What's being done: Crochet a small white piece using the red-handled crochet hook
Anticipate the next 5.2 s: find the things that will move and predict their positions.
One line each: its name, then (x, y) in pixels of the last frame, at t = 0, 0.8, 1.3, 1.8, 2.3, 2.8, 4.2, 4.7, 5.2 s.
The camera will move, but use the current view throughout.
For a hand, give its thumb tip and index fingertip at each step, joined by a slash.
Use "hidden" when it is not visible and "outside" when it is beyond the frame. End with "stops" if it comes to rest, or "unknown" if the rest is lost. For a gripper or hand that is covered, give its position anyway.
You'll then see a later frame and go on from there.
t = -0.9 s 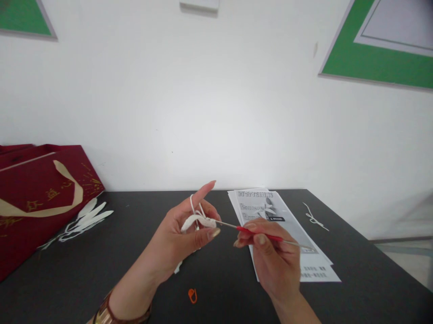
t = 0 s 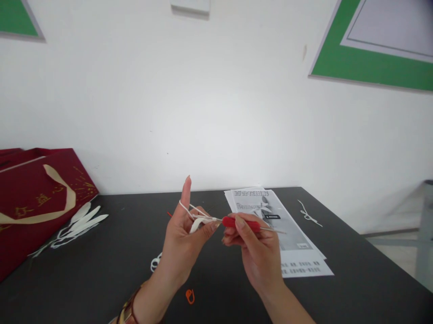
red-handled crochet hook: (240, 224) (242, 244) (247, 233) (255, 240) (261, 240) (253, 226) (239, 221) stops
small white crochet piece with working yarn: (201, 221) (196, 218) (186, 214) (184, 217) (184, 220) (189, 224) (204, 225) (206, 226) (204, 223)
left hand: (221, 218)/(186, 180) (211, 228)/(205, 188) (206, 220)/(195, 179) (203, 228)/(199, 180) (195, 241)/(208, 192) (202, 242)/(211, 195) (224, 227)/(208, 189) (226, 228)/(212, 192) (226, 225)/(197, 184)
right hand: (237, 218)/(232, 215) (232, 242)/(226, 234) (248, 233)/(243, 228) (253, 240)/(247, 236) (258, 241)/(251, 239) (255, 220)/(248, 222) (240, 213)/(231, 215) (242, 212)/(233, 213) (240, 212)/(231, 217)

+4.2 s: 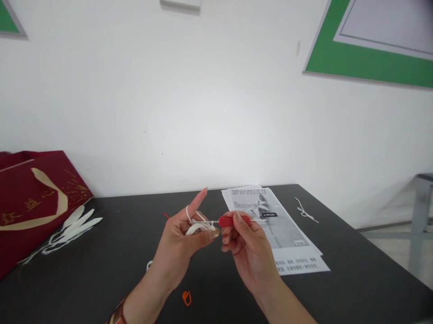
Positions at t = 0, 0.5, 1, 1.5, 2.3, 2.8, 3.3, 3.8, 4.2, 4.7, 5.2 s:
red-handled crochet hook: (234, 221) (236, 219) (234, 219) (234, 220) (236, 235) (237, 221) (253, 220) (262, 227) (252, 221) (251, 221) (229, 222)
small white crochet piece with working yarn: (199, 226) (201, 226) (198, 224) (202, 224) (199, 219) (197, 228) (201, 236) (201, 237) (201, 236) (201, 239) (196, 226)
left hand: (219, 227)/(203, 188) (221, 229)/(208, 192) (221, 225)/(192, 184) (217, 223)/(211, 193) (212, 219)/(201, 192) (217, 228)/(203, 193) (224, 241)/(209, 202) (223, 243)/(207, 203) (221, 241)/(206, 198) (222, 245)/(208, 199) (217, 226)/(202, 191)
right hand: (235, 212)/(227, 215) (237, 211)/(229, 213) (235, 212)/(226, 216) (235, 211)/(227, 217) (226, 233)/(221, 223) (240, 213)/(232, 218) (256, 211)/(250, 222) (263, 222)/(255, 229) (255, 213)/(248, 222) (253, 212)/(247, 220) (231, 215)/(223, 218)

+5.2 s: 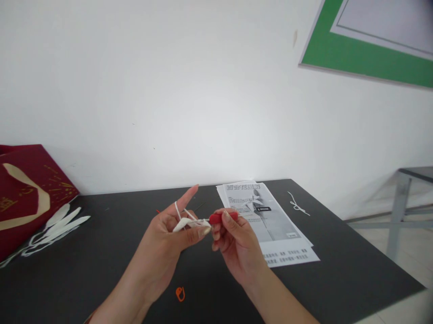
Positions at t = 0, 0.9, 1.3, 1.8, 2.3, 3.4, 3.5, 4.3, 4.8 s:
red-handled crochet hook: (223, 218) (229, 214) (234, 214) (249, 213) (259, 218) (247, 231) (237, 252) (236, 248) (224, 254)
small white crochet piece with working yarn: (188, 222) (194, 230) (198, 239) (200, 248) (203, 249) (199, 226) (199, 225) (194, 221) (194, 218)
left hand: (210, 222)/(195, 187) (213, 221)/(195, 187) (222, 230)/(205, 195) (226, 240)/(210, 204) (226, 242)/(212, 208) (210, 219)/(191, 195) (208, 216)/(189, 194) (204, 212)/(184, 190) (200, 212)/(184, 188)
right hand: (225, 211)/(217, 214) (231, 203)/(224, 210) (236, 201)/(231, 212) (250, 201)/(247, 216) (259, 208)/(255, 220) (237, 228)/(229, 233) (227, 245)/(218, 240) (225, 240)/(217, 233) (213, 251)/(207, 240)

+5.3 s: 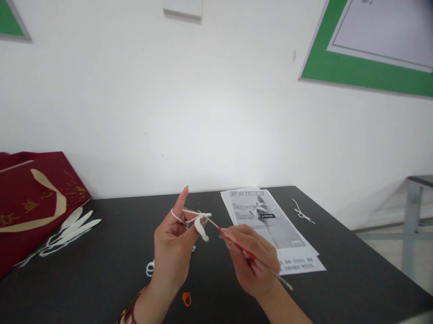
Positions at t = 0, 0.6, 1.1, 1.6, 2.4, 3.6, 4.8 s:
red-handled crochet hook: (238, 246) (232, 249) (230, 251) (230, 252) (257, 248) (243, 219) (244, 223)
small white crochet piece with working yarn: (200, 224) (201, 229) (196, 230) (196, 230) (202, 230) (203, 229) (210, 237)
left hand: (208, 218)/(186, 188) (211, 226)/(188, 186) (211, 222)/(195, 186) (210, 224)/(196, 186) (216, 227)/(202, 192) (218, 222)/(210, 196) (221, 227)/(216, 200)
right hand: (229, 241)/(223, 232) (226, 250)/(218, 238) (228, 259)/(217, 246) (227, 258)/(216, 245) (247, 249)/(240, 243) (241, 213)/(236, 213) (227, 223)/(226, 218)

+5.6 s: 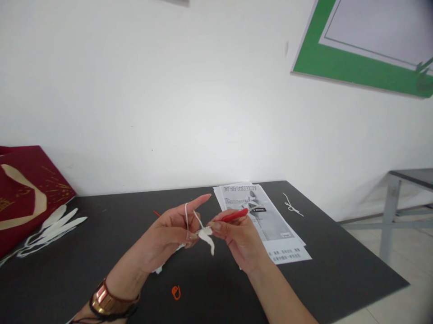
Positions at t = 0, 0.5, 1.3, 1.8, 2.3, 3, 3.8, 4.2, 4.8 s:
small white crochet piece with working yarn: (206, 237) (201, 244) (204, 229) (209, 229) (209, 227) (204, 236) (206, 234) (207, 228) (205, 225)
left hand: (197, 236)/(209, 198) (206, 226)/(215, 205) (203, 231)/(212, 203) (213, 229)/(212, 198) (215, 223)/(205, 194) (202, 224)/(212, 204) (205, 229)/(212, 205) (209, 226)/(207, 199) (203, 228)/(209, 200)
right hand: (213, 224)/(216, 219) (208, 231)/(212, 226) (210, 227)/(212, 224) (211, 226)/(217, 221) (210, 223)/(217, 219) (212, 227)/(219, 221) (205, 229)/(214, 222) (210, 224)/(218, 219) (208, 224)/(217, 220)

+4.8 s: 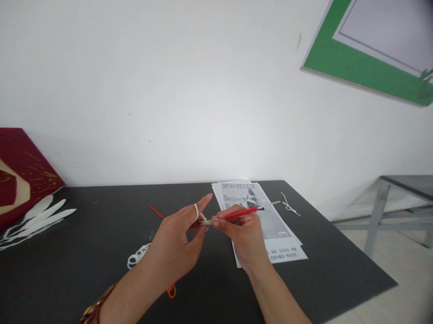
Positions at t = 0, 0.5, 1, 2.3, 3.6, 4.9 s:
red-handled crochet hook: (240, 212) (240, 211) (239, 213) (239, 212) (225, 207) (237, 217)
small white crochet piece with working yarn: (206, 223) (201, 222) (201, 223) (204, 222) (200, 210) (198, 228)
left hand: (204, 226)/(210, 197) (204, 224)/(207, 193) (204, 219)/(206, 196) (213, 220)/(206, 187) (204, 208)/(194, 181) (195, 199)/(199, 187)
right hand: (210, 222)/(220, 218) (212, 218)/(220, 215) (211, 220)/(219, 216) (218, 215)/(223, 218) (226, 201)/(220, 201) (214, 222)/(221, 216)

